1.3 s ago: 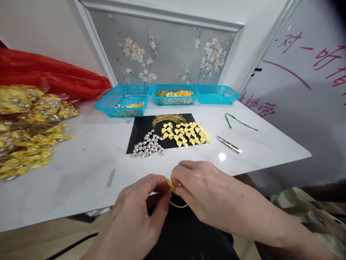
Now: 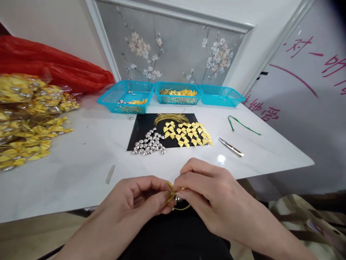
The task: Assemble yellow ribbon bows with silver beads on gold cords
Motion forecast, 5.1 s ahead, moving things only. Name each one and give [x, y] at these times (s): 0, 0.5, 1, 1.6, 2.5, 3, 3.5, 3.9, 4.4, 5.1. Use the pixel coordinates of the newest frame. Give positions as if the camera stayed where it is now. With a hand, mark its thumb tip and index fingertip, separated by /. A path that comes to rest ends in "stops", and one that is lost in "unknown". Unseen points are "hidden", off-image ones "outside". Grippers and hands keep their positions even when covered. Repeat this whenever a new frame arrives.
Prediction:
yellow ribbon bow with silver bead and gold cord: [173, 194] [170, 195] [172, 191] [171, 197] [168, 197] [170, 187] [170, 185] [169, 191] [172, 188] [173, 188]
left hand: [169, 192]/[177, 188] [171, 189]/[178, 189] [177, 195]/[181, 197] [177, 200]/[174, 207] [177, 202]/[174, 202] [172, 186]/[168, 187] [170, 185]/[169, 187] [166, 196]/[164, 192] [169, 191]/[166, 187] [171, 191]/[168, 187]
right hand: [181, 186]/[176, 203] [186, 192]/[180, 211] [185, 185]/[177, 201] [180, 191]/[170, 205] [182, 190]/[171, 206] [217, 177]/[189, 164] [187, 207]/[173, 227] [189, 197]/[169, 202] [193, 199]/[175, 201] [189, 198]/[178, 203]

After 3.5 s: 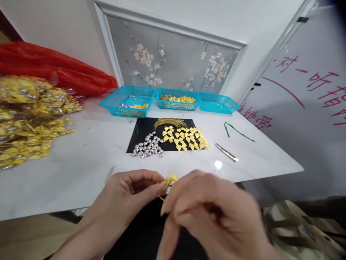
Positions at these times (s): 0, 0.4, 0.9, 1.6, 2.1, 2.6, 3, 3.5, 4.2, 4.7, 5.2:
left hand: [169, 185]/[168, 187] [165, 194]/[163, 191] [168, 189]/[165, 186] [170, 189]/[167, 187] [164, 187]/[170, 185] [162, 181]/[163, 180] [163, 189]/[166, 183] [161, 184]/[163, 180] [155, 189]/[167, 181] [157, 183]/[156, 177] [159, 183]/[155, 178]
right hand: [184, 198]/[172, 215] [186, 195]/[168, 199] [189, 198]/[173, 199] [186, 197]/[175, 202] [189, 193]/[176, 200] [183, 190]/[172, 195] [185, 189]/[174, 195] [183, 190]/[173, 195] [186, 189]/[176, 197] [185, 188]/[174, 194] [186, 190]/[175, 198]

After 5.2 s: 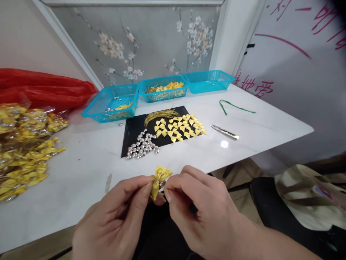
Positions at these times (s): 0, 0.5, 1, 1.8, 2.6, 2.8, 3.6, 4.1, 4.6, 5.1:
yellow ribbon bow with silver bead and gold cord: [159, 181] [160, 181] [159, 184] [158, 183] [162, 183] [161, 184] [162, 182] [153, 181] [151, 186] [144, 189]
left hand: [148, 188]/[145, 182] [148, 188]/[150, 184] [151, 188]/[153, 191] [148, 187]/[151, 191] [153, 197]/[152, 189] [157, 197]/[151, 189] [151, 188]/[154, 191] [148, 185]/[155, 182] [149, 187]/[153, 187] [147, 189]/[152, 190]
right hand: [173, 192]/[164, 201] [174, 190]/[165, 199] [174, 187]/[167, 196] [174, 187]/[166, 197] [169, 187]/[164, 192] [171, 187]/[162, 191] [169, 185]/[160, 195] [170, 176]/[159, 179] [170, 214]/[166, 238] [180, 182]/[170, 213]

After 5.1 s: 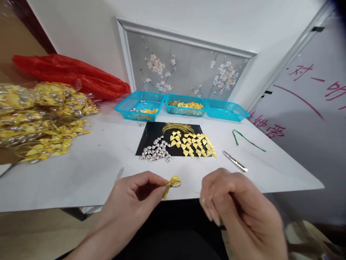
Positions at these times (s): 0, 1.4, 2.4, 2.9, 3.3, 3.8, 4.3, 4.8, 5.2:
yellow ribbon bow with silver bead and gold cord: [172, 184] [169, 185] [177, 188] [177, 194] [173, 190] [173, 193] [177, 195] [177, 192] [174, 189]
left hand: [170, 186]/[170, 190] [167, 183]/[161, 183] [176, 186]/[170, 199] [171, 197]/[166, 210] [171, 193]/[171, 197] [166, 194]/[164, 206] [173, 196]/[173, 193] [181, 189]/[177, 190] [176, 192]/[168, 183]
right hand: [211, 186]/[206, 206] [211, 183]/[190, 177] [185, 169]/[186, 183] [193, 168]/[189, 171] [180, 204]/[171, 201] [188, 183]/[186, 195] [185, 189]/[186, 199] [182, 192]/[183, 206] [188, 191]/[187, 200]

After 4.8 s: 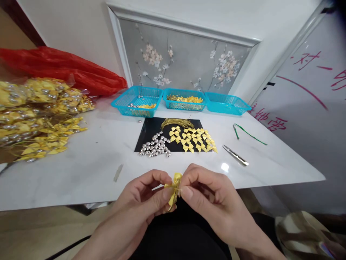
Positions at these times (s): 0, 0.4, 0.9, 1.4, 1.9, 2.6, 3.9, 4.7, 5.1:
yellow ribbon bow with silver bead and gold cord: [175, 189] [172, 186] [173, 185] [173, 190] [167, 185] [167, 190] [175, 206] [177, 212] [165, 203]
left hand: [179, 185]/[175, 187] [174, 189]/[167, 179] [171, 191]/[162, 179] [172, 194]/[169, 189] [168, 193]/[158, 176] [172, 198]/[160, 180] [169, 204]/[177, 215] [167, 205]/[178, 215] [158, 199]/[159, 195]
right hand: [180, 189]/[181, 203] [186, 187]/[185, 198] [189, 181]/[187, 194] [187, 181]/[185, 193] [186, 179]/[180, 191] [185, 178]/[178, 188] [185, 184]/[178, 200] [179, 186]/[174, 202] [182, 186]/[177, 203]

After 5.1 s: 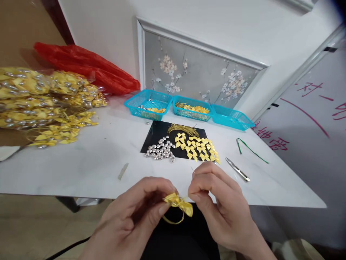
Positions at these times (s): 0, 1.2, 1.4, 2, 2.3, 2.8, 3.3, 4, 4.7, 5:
yellow ribbon bow with silver bead and gold cord: [177, 203] [188, 214] [183, 209] [180, 205] [172, 195] [174, 194] [177, 194] [174, 197] [177, 201] [179, 202]
right hand: [194, 189]/[190, 204] [196, 191]/[190, 209] [192, 199]/[198, 213] [183, 188]/[184, 197] [185, 197]/[183, 209] [189, 199]/[182, 212] [186, 199]/[178, 210] [205, 192]/[202, 172] [179, 212]/[175, 226] [190, 196]/[190, 212]

